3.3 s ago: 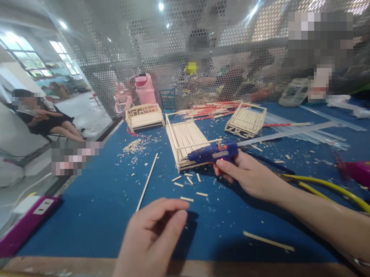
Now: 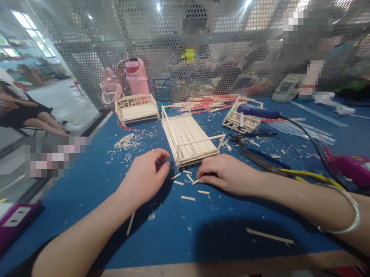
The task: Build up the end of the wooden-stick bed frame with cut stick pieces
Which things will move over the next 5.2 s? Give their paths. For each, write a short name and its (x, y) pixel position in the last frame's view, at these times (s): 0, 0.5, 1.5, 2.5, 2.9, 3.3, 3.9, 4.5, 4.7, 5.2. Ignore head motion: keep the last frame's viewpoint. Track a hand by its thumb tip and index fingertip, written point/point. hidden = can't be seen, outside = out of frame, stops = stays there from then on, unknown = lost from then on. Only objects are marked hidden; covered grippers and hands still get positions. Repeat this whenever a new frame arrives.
short cut wooden stick piece: (197, 182) (185, 159) (183, 160) (184, 159) (184, 158) (184, 157) (181, 160) (182, 160) (181, 160) (183, 157)
left hand: (169, 163)/(170, 162) (179, 165)/(177, 163) (177, 165)/(177, 166) (179, 165)/(177, 164) (179, 165)/(177, 164) (179, 165)/(177, 164) (179, 165)/(178, 164) (179, 165)/(178, 164) (179, 164)/(178, 164) (160, 160)/(166, 155)
right hand: (199, 178)/(198, 182) (197, 158)/(193, 160) (194, 158)/(188, 159) (196, 164)/(183, 156) (195, 165)/(182, 155) (192, 162)/(183, 152) (187, 156)/(183, 162) (187, 156)/(183, 162) (187, 157)/(183, 163) (196, 155)/(211, 168)

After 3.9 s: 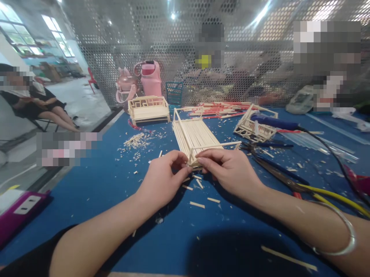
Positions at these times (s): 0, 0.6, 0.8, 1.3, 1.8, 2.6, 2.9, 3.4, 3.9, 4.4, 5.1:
short cut wooden stick piece: (199, 183) (199, 183) (199, 183) (199, 183) (199, 183) (197, 184) (206, 164) (207, 173) (207, 166) (202, 153) (199, 152)
left hand: (190, 166)/(189, 165) (190, 166)/(188, 166) (191, 166)/(188, 165) (171, 159)/(178, 155) (178, 171)/(174, 172) (175, 179)/(184, 185) (179, 159)/(182, 154) (203, 174)/(207, 181) (188, 169)/(190, 181) (190, 160)/(188, 154) (194, 160)/(192, 157)
right hand: (199, 158)/(194, 164) (199, 158)/(194, 164) (200, 159)/(194, 165) (212, 157)/(226, 173) (300, 225)/(281, 194) (201, 183)/(201, 188) (209, 165)/(204, 170) (217, 174)/(202, 174) (213, 166)/(212, 174) (208, 153)/(204, 158) (205, 154)/(196, 153)

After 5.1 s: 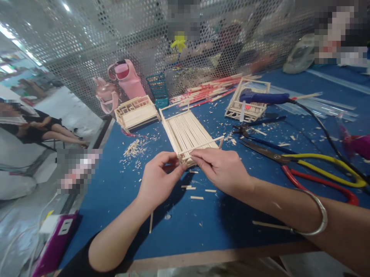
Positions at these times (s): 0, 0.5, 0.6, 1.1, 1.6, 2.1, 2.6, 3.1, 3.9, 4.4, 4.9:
scissors with red and yellow handles: (282, 159) (282, 159) (282, 159) (282, 159) (282, 159) (282, 159) (282, 159) (281, 159) (273, 213) (277, 216) (273, 212)
short cut wooden stick piece: (188, 156) (186, 158) (186, 158) (186, 158) (187, 158) (186, 159) (224, 209) (241, 202) (257, 203) (266, 211) (266, 208)
left hand: (186, 165)/(184, 161) (183, 161)/(184, 160) (182, 161)/(184, 160) (182, 160)/(186, 160) (183, 161)/(186, 160) (183, 162)/(182, 156) (222, 209)/(230, 214) (236, 201)/(244, 219) (252, 204)/(267, 217) (258, 212)/(278, 224) (260, 214)/(274, 217)
right hand: (194, 157)/(187, 156) (192, 157)/(185, 158) (192, 156)/(185, 158) (192, 157)/(185, 159) (193, 156)/(187, 159) (193, 156)/(188, 160) (230, 206)/(224, 218) (308, 176)/(291, 159) (291, 253)/(263, 217) (286, 252)/(288, 243) (299, 242)/(290, 242)

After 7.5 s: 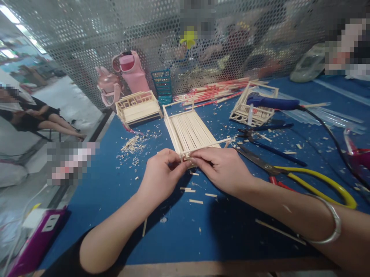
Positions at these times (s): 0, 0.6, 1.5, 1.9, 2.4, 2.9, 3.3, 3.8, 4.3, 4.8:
short cut wooden stick piece: (187, 158) (187, 160) (240, 201) (280, 171) (320, 276) (248, 191) (208, 170) (201, 163) (202, 165) (204, 167)
left hand: (188, 162)/(187, 166) (191, 163)/(185, 166) (186, 170)/(189, 160) (186, 175)/(180, 150) (195, 187)/(201, 181) (216, 194)/(215, 185) (163, 132)/(164, 140) (184, 173)/(189, 158) (189, 172)/(190, 161) (198, 175)/(199, 172)
right hand: (193, 158)/(187, 161) (192, 158)/(183, 156) (244, 193)/(245, 206) (285, 175)/(282, 176) (306, 271)/(311, 274) (249, 192)/(260, 194) (216, 169)/(216, 175) (209, 161)/(205, 167) unknown

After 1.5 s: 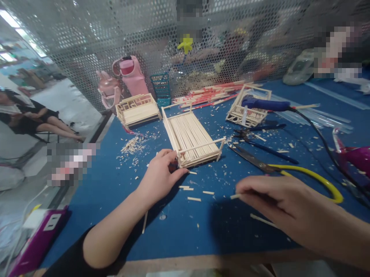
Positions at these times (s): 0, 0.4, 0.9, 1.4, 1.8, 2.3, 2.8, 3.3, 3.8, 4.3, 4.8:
short cut wooden stick piece: (235, 196) (273, 168) (308, 262) (243, 187) (205, 168) (198, 162) (200, 163) (201, 165) (196, 163) stops
left hand: (185, 168)/(188, 159) (184, 174)/(178, 150) (194, 185)/(199, 180) (213, 191)/(212, 182) (162, 132)/(163, 140) (183, 171)/(188, 157) (187, 171)/(189, 160) (196, 173)/(197, 171) (197, 173)/(194, 151) (196, 164)/(181, 147) (195, 162)/(180, 143)
right hand: (238, 189)/(240, 201) (277, 171)/(275, 173) (295, 258)/(300, 261) (244, 188)/(254, 190) (212, 167)/(213, 173) (206, 160)/(202, 165) unknown

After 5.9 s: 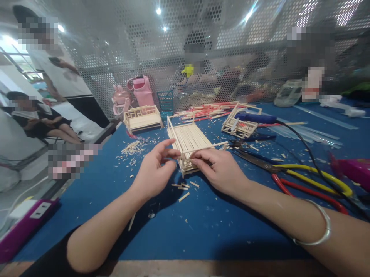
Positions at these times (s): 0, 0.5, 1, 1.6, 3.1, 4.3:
short cut wooden stick piece: (188, 160) (190, 159) hidden hidden (189, 158) (214, 230)
left hand: (177, 160)/(177, 142) (187, 160)/(174, 139) (187, 159)/(174, 139) (185, 158)/(173, 139) (169, 156)/(171, 139) (221, 231)/(234, 234)
right hand: (193, 160)/(190, 165) (197, 158)/(193, 162) (244, 136)/(247, 161) (197, 229)/(210, 227) (194, 159)/(189, 162) (242, 237)/(237, 236)

